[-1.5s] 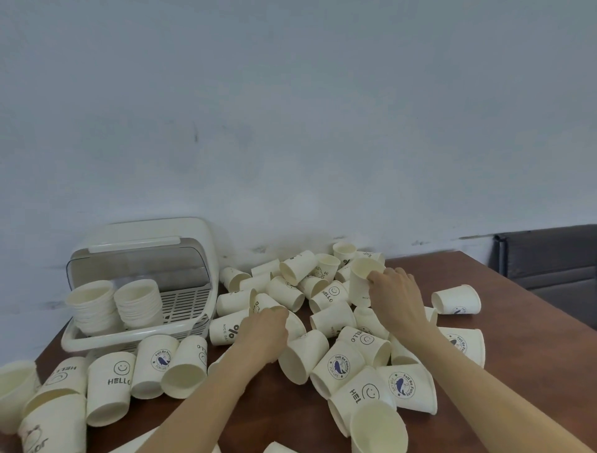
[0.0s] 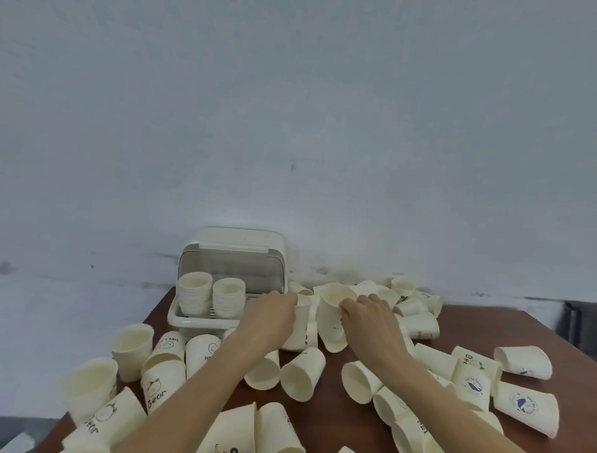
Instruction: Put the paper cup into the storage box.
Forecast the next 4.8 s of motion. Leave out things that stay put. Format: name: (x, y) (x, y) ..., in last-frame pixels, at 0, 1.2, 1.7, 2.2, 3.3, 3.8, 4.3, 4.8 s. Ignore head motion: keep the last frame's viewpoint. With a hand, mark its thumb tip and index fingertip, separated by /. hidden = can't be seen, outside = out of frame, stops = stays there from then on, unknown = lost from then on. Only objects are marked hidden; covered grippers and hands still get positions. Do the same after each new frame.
white paper cup: (298, 320) (189, 289) (187, 250) (196, 281) stops
white paper cup: (333, 311) (229, 283) stops
left hand: (288, 301)/(290, 304) (178, 284)/(179, 291) (174, 264)/(182, 258) (179, 290)/(188, 284) (232, 297)/(231, 276) (267, 336)/(268, 312) (297, 367)/(302, 342) (375, 356)/(378, 337)
right hand: (353, 327)/(351, 330) (243, 279)/(240, 284) (244, 299)/(237, 293) (242, 311)/(235, 279) (263, 316)/(253, 298) (285, 336)/(281, 309) (327, 366)/(323, 337) (403, 362)/(398, 335)

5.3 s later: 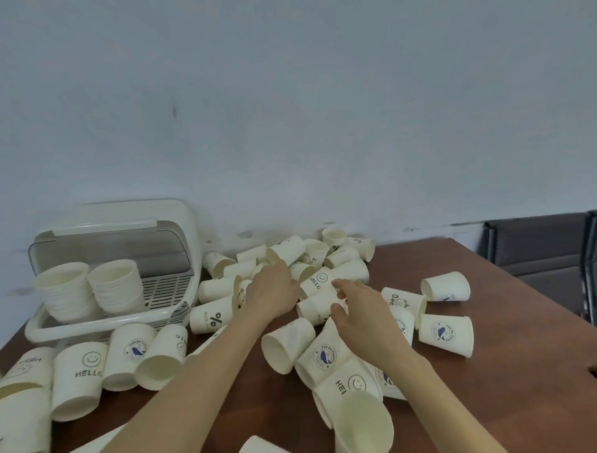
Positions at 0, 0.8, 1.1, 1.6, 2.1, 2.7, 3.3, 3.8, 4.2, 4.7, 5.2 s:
white paper cup with dark print: (286, 251) (291, 249) (287, 241) (270, 239) (229, 248) (123, 285) (59, 311) (31, 255) (51, 253) (69, 276) (69, 275)
paper cup with cartoon drawing: (314, 253) (314, 253) (312, 251) (308, 243) (262, 239) (170, 262) (105, 250) (116, 274) stops
left hand: (289, 278)/(284, 276) (283, 261)/(285, 261) (272, 246)/(276, 254) (252, 235)/(255, 242) (209, 237)/(213, 244) (87, 274)/(98, 289) (23, 311)/(34, 322) outside/(9, 273) (21, 256)/(28, 269) (48, 276)/(54, 290) (61, 297)/(54, 273)
right hand: (335, 297)/(330, 271) (330, 256)/(327, 252) (322, 256)/(321, 254) (322, 250)/(315, 252) (280, 236)/(277, 245) (172, 254)/(177, 263) (107, 250)/(116, 256) (126, 277)/(127, 281) (128, 286)/(122, 281) (130, 297)/(121, 270) (109, 311)/(101, 274)

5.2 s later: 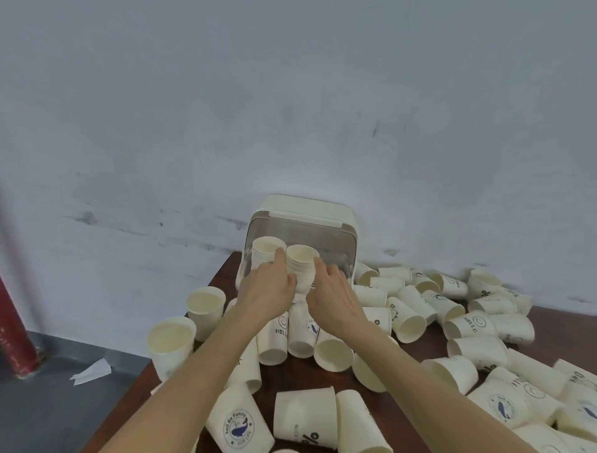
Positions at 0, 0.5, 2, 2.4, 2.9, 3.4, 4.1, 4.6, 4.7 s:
paper cup with blue whale logo: hidden outside outside outside outside outside outside outside (527, 447)
paper cup with blue whale logo: outside outside outside outside outside outside outside (579, 380) (548, 371)
left hand: (290, 268)/(284, 248) (347, 322)/(342, 301) outside/(579, 403) outside outside outside outside (550, 440)/outside (513, 419)/(502, 431)
right hand: (318, 291)/(313, 258) (374, 343)/(368, 307) outside outside outside outside outside outside outside/(580, 383)

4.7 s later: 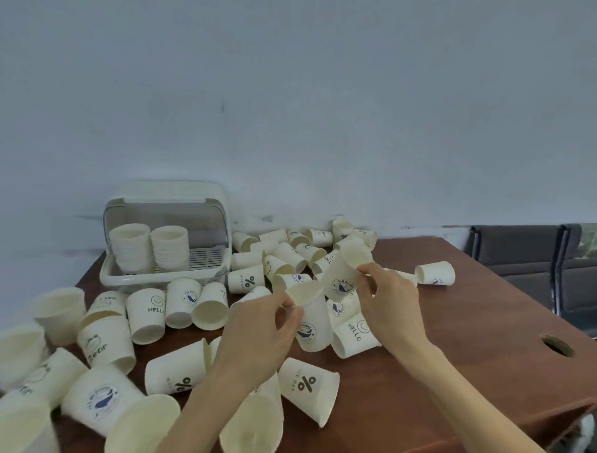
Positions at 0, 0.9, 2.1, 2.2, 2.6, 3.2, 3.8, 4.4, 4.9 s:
paper cup with blue whale logo: (310, 317) (147, 288) (119, 215) (120, 215) (116, 206) (126, 227) (127, 235) stops
paper cup with blue whale logo: (345, 271) (179, 236) (166, 237) stops
left hand: (303, 303)/(300, 314) (137, 279)/(134, 291) (103, 206)/(107, 214) (107, 211)/(110, 216) (105, 209)/(107, 212) (112, 228)/(116, 232) (128, 243)/(127, 226) (155, 278)/(158, 259) (170, 318)/(175, 289)
right hand: (363, 273)/(357, 271) (196, 231)/(192, 230) (179, 251)/(177, 234) (179, 252)/(176, 229) (180, 256)/(174, 226) (181, 257)/(173, 226) (180, 259)/(171, 219) (196, 278)/(193, 273) (216, 313)/(212, 296)

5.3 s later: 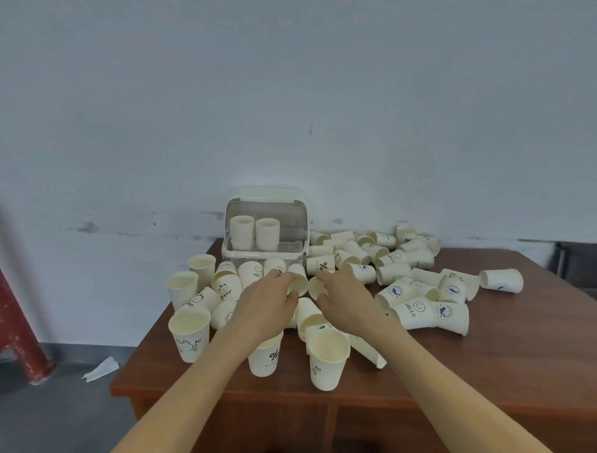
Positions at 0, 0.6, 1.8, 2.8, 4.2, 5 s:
paper cup with HELLO smiley: (317, 288) (317, 288) (327, 284) (315, 263) (236, 195) (245, 224)
paper cup with blue whale logo: (359, 274) (359, 274) (355, 273) (332, 236) (267, 225) (267, 224)
left hand: (296, 284)/(298, 272) (343, 294)/(343, 288) (316, 273)/(321, 276) (306, 244)/(304, 251) (227, 192)/(226, 198) (232, 225)/(235, 227)
right hand: (328, 292)/(321, 287) (373, 301)/(367, 295) (364, 273)/(354, 264) (341, 247)/(338, 246) (275, 232)/(269, 230) (271, 236)/(268, 229)

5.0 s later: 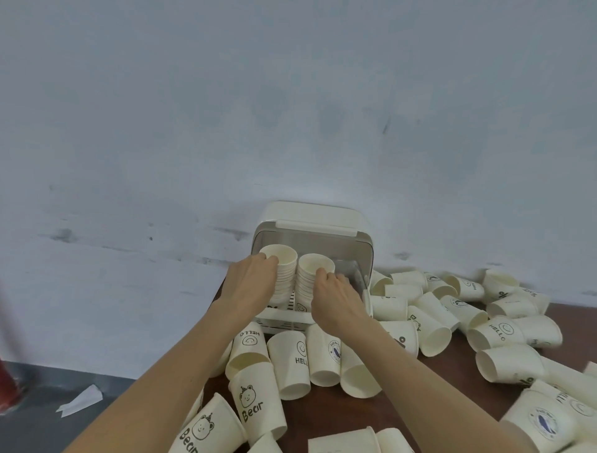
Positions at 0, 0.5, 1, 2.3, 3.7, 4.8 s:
paper cup with blue whale logo: (541, 421) (541, 421) (541, 421) (534, 431) (512, 396) (480, 353)
paper cup with blue whale logo: outside outside outside outside outside (554, 359)
left hand: (263, 270)/(267, 272) (306, 285)/(305, 269) (398, 336)/(393, 309) outside (555, 388)/(541, 384) (521, 363)/(504, 364)
right hand: (324, 294)/(319, 280) (341, 295)/(336, 270) (446, 358)/(431, 327) outside outside outside

